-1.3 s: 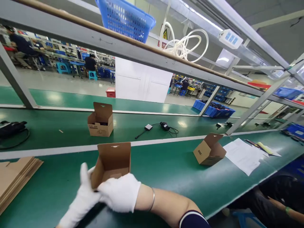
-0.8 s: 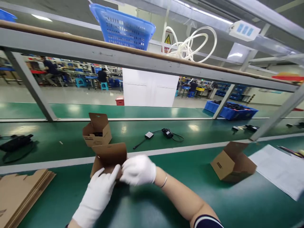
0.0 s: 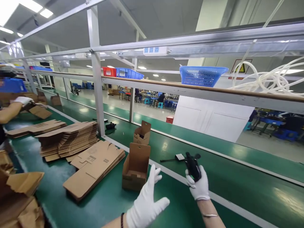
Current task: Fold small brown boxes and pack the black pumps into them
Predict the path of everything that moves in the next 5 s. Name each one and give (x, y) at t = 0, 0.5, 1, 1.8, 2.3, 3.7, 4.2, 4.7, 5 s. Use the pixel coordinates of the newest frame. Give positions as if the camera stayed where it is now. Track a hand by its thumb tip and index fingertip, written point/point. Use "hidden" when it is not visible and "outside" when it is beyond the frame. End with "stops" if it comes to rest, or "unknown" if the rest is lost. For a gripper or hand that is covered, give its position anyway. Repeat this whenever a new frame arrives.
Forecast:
small brown cardboard box: (135, 168) (135, 168) (135, 168) (135, 168) (128, 159) hidden hidden (136, 176) (139, 172)
black pump with cable: (192, 167) (124, 174) (124, 191) (128, 187) (159, 198) (117, 183) (122, 181) (127, 180) (152, 206)
left hand: (167, 201)/(155, 166) (122, 158)/(133, 154) (141, 209)/(141, 170) (145, 204)/(133, 169) (124, 173)/(121, 147) unknown
right hand: (197, 165)/(187, 168) (174, 184)/(173, 179) (163, 218)/(159, 220) (135, 211)/(145, 181) (181, 191)/(172, 179) (139, 191)/(137, 186) unknown

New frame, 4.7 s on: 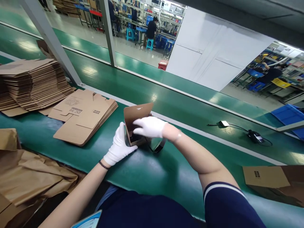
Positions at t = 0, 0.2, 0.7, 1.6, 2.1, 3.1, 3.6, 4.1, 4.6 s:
small brown cardboard box: (137, 125) (146, 123) (146, 123) (146, 123) (146, 123) (151, 133) (150, 124) (154, 123) (152, 128)
black pump with cable: (135, 136) (158, 146) (140, 134) (148, 143) (149, 133) (146, 135) (146, 131) (149, 132) (140, 133)
left hand: (137, 144)/(122, 121) (145, 147)/(153, 139) (171, 140)/(170, 132) (150, 140)/(153, 135) (147, 150)/(143, 142) (137, 136)/(134, 140) (136, 139)/(133, 141) (138, 136)/(138, 139) (130, 135)/(127, 122)
right hand: (139, 131)/(140, 131) (164, 147)/(158, 141) (179, 127)/(166, 143) (150, 142)/(141, 138) (150, 129)/(154, 130) (154, 131)/(152, 133) (151, 135)/(147, 132) (154, 133)/(149, 131) (146, 134)/(143, 130)

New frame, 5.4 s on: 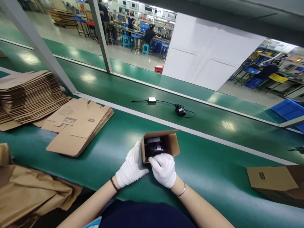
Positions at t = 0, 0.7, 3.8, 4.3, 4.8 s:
small brown cardboard box: (159, 146) (159, 145) (256, 110) stops
black pump with cable: (155, 148) (156, 147) (283, 113) stops
small brown cardboard box: hidden hidden (151, 123) (152, 130) (152, 138)
left hand: (147, 165)/(139, 143) (146, 160)/(145, 146) unknown
right hand: (155, 161)/(148, 159) (154, 160)/(148, 158) (153, 136)/(149, 119) unknown

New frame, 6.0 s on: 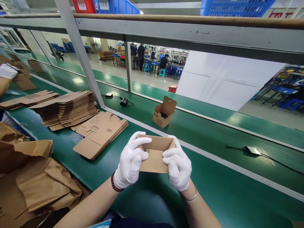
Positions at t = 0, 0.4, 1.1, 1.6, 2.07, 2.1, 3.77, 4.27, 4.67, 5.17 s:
small brown cardboard box: (155, 154) (156, 155) (129, 133) (131, 136) (127, 131) (128, 131) (135, 138) stops
black pump with cable: (300, 166) (300, 166) (300, 166) (300, 166) (300, 166) (300, 166) hidden (240, 142) (231, 139) (175, 141)
left hand: (139, 155)/(146, 160) (143, 161)/(147, 159) (110, 127)/(113, 122) (111, 130)/(114, 126) (109, 131)/(118, 127) (111, 132)/(120, 128) unknown
right hand: (170, 157)/(166, 166) (173, 159)/(168, 166) (170, 134)/(166, 127) (165, 145)/(162, 137) (186, 129)/(186, 124) (182, 130)/(181, 125) unknown

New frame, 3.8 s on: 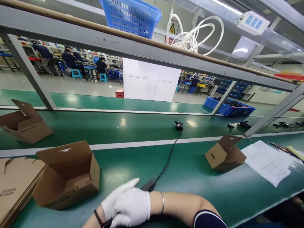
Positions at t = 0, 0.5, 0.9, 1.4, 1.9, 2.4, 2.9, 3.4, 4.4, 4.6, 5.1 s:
small brown cardboard box: (69, 177) (69, 177) (69, 177) (69, 177) (69, 177) (69, 177) (69, 177) (84, 177) (92, 168) (95, 170) (95, 170)
black pump with cable: hidden (173, 126) (171, 125) (121, 154) (78, 220) (96, 218) (83, 194) (71, 174) (95, 176) (97, 177) (104, 175)

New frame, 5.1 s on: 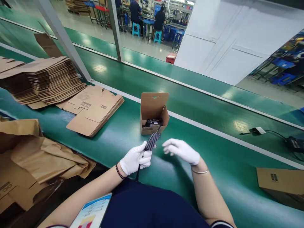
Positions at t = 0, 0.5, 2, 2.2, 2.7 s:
black pump with cable: (153, 124) (153, 123) (158, 121) (154, 121) (159, 118)
left hand: (149, 142)/(153, 151) (160, 147)/(159, 160) (152, 129)/(152, 126) (145, 97)/(143, 90) (152, 113)/(151, 115)
right hand: (164, 145)/(163, 145) (153, 143)/(152, 141) (161, 120)/(159, 114) (161, 120)/(157, 114) (165, 115)/(169, 112)

